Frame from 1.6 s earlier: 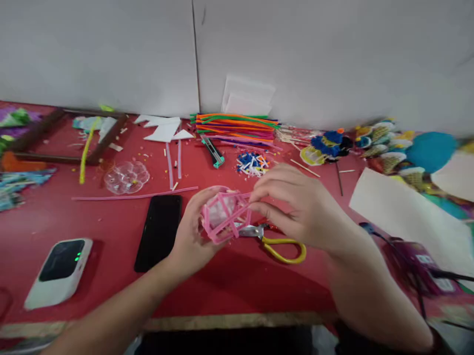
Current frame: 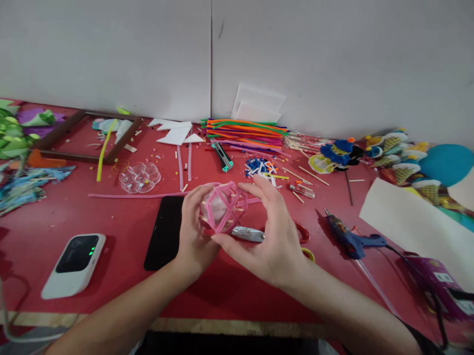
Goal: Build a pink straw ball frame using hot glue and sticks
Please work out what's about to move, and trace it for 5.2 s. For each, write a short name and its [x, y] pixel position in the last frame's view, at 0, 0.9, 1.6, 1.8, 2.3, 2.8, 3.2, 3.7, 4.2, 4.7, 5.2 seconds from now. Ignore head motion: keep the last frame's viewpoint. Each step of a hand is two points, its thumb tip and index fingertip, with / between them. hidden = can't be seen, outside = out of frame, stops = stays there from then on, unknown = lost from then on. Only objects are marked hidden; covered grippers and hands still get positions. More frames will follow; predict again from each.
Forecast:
pink straw ball frame: [223, 208] [222, 207] [223, 212] [224, 213] [228, 216] [226, 218] [214, 199] [224, 206] [224, 236] [232, 247] [233, 255]
scissors with red and yellow handles: [253, 236] [253, 236] [253, 236] [253, 236] [253, 236] [253, 236] [253, 236] [265, 238] [288, 228] stops
left hand: [233, 225]/[212, 190] [234, 220]/[213, 190] [237, 231]/[212, 191] [242, 237]/[216, 190] [245, 241]/[224, 191] [247, 242]/[217, 196] [235, 217]/[203, 190] [237, 224]/[211, 198] [234, 260]/[205, 235] [238, 289]/[231, 240] [240, 271]/[255, 244]
right hand: [216, 234]/[250, 177] [219, 231]/[253, 173] [210, 248]/[252, 176] [232, 231]/[246, 181] [236, 214]/[235, 196] [261, 194]/[259, 195] [254, 189]/[253, 195] [286, 249]/[262, 238] [269, 260]/[257, 247] [255, 268]/[248, 260] [250, 265]/[242, 258]

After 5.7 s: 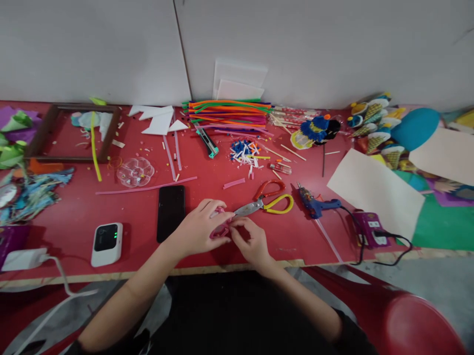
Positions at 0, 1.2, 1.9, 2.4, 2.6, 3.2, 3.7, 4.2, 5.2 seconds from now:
left hand: [228, 237]/[233, 220] [220, 249]/[218, 208] [204, 232]/[195, 224] [205, 230]/[199, 226] [205, 229]/[199, 226] [204, 228]/[196, 228] [205, 230]/[198, 230] [202, 228]/[195, 222] [181, 209]/[188, 208]
right hand: [232, 229]/[229, 229] [229, 224]/[237, 221] [228, 225]/[236, 221] [231, 222]/[236, 221] [231, 221]/[237, 221] [229, 220]/[236, 220] [230, 220]/[236, 222] [232, 222]/[235, 222] [251, 198]/[251, 195]

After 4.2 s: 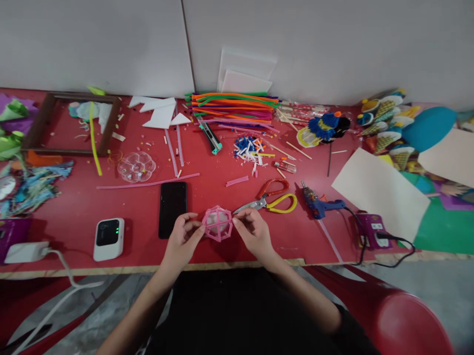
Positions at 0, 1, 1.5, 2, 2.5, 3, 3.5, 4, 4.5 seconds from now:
left hand: [204, 226]/[196, 219] [183, 206]/[190, 205] [204, 214]/[204, 210] [212, 215]/[212, 220] [215, 215]/[213, 222] stops
right hand: [234, 220]/[237, 221] [255, 196]/[255, 194] [226, 203]/[221, 204] [224, 215]/[216, 215] [226, 216]/[219, 216] [224, 217]/[218, 218] [223, 218]/[218, 218] [224, 219]/[219, 218] [230, 212]/[233, 214]

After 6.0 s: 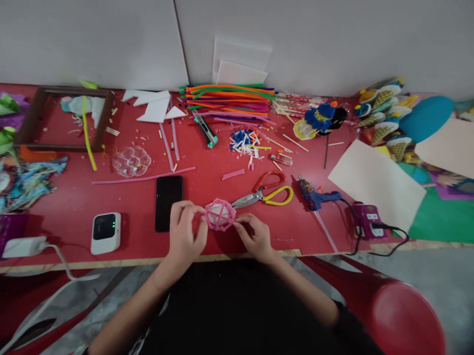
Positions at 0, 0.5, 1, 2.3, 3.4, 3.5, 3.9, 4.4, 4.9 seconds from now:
left hand: [201, 217]/[204, 212] [218, 230]/[219, 227] [219, 230]/[221, 226] [218, 229]/[220, 225] [203, 206]/[204, 204] [205, 207]/[205, 206] [204, 209]/[206, 208] [205, 212]/[208, 211] [205, 213]/[204, 213]
right hand: [236, 225]/[234, 224] [230, 233]/[224, 233] [228, 233]/[224, 232] [228, 229]/[223, 230] [227, 220]/[223, 223] [228, 218]/[223, 223] [229, 219]/[226, 224] [231, 217]/[229, 224] [232, 216]/[230, 224]

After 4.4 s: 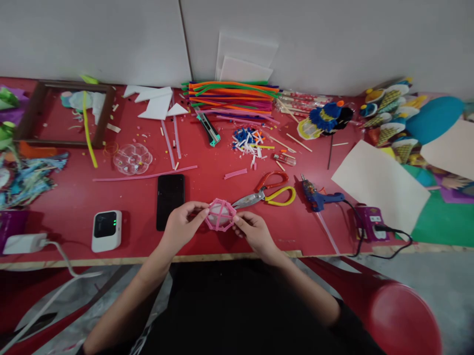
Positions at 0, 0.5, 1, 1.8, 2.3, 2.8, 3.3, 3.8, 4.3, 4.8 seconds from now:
pink straw ball frame: [220, 215] [220, 216] [221, 216] [221, 218] [219, 216] [216, 219] [221, 203] [225, 187] [226, 194] [228, 196]
blue hot glue gun: [314, 197] [314, 197] [314, 197] [314, 197] [314, 196] [314, 195] [329, 167] [272, 184] [267, 191] [265, 200]
left hand: [207, 211]/[209, 210] [206, 212]/[206, 212] [206, 214]/[205, 212] [226, 203]/[227, 206] [223, 205]/[222, 203] [228, 239]/[199, 208] [223, 214]/[202, 193] [239, 207]/[203, 173] [218, 193]/[208, 181] [225, 193]/[217, 183]
right hand: [233, 216]/[231, 224] [234, 216]/[232, 224] [234, 214]/[233, 222] [231, 208]/[231, 209] [324, 200]/[316, 184] [320, 202]/[318, 185] [304, 164]/[299, 164] [242, 183]/[248, 177] [240, 190]/[248, 181] [236, 196]/[246, 193]

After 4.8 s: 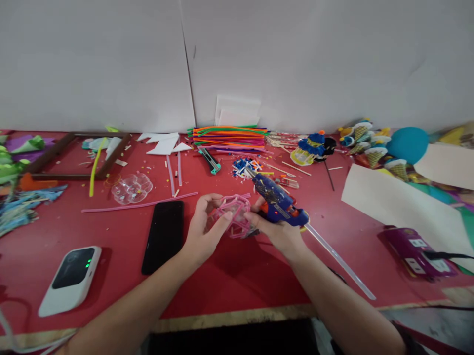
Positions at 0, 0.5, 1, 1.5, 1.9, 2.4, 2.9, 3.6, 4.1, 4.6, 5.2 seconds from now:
blue hot glue gun: [278, 202] [270, 206] [270, 203] [298, 196] [298, 220] [293, 223] [292, 223] [291, 224] [291, 223] [318, 208] [325, 216]
left hand: [231, 212]/[221, 203] [239, 215]/[224, 199] [240, 218]/[228, 198] [238, 214]/[225, 197] [238, 216]/[229, 200] [239, 217]/[231, 201] [237, 217]/[230, 202] [237, 216]/[229, 202] [237, 217]/[230, 202] [232, 210]/[223, 194] [237, 215]/[226, 197]
right hand: [244, 214]/[255, 213] [240, 217]/[250, 213] [243, 215]/[249, 211] [272, 206]/[273, 210] [287, 236]/[281, 236] [285, 237]/[282, 237] unknown

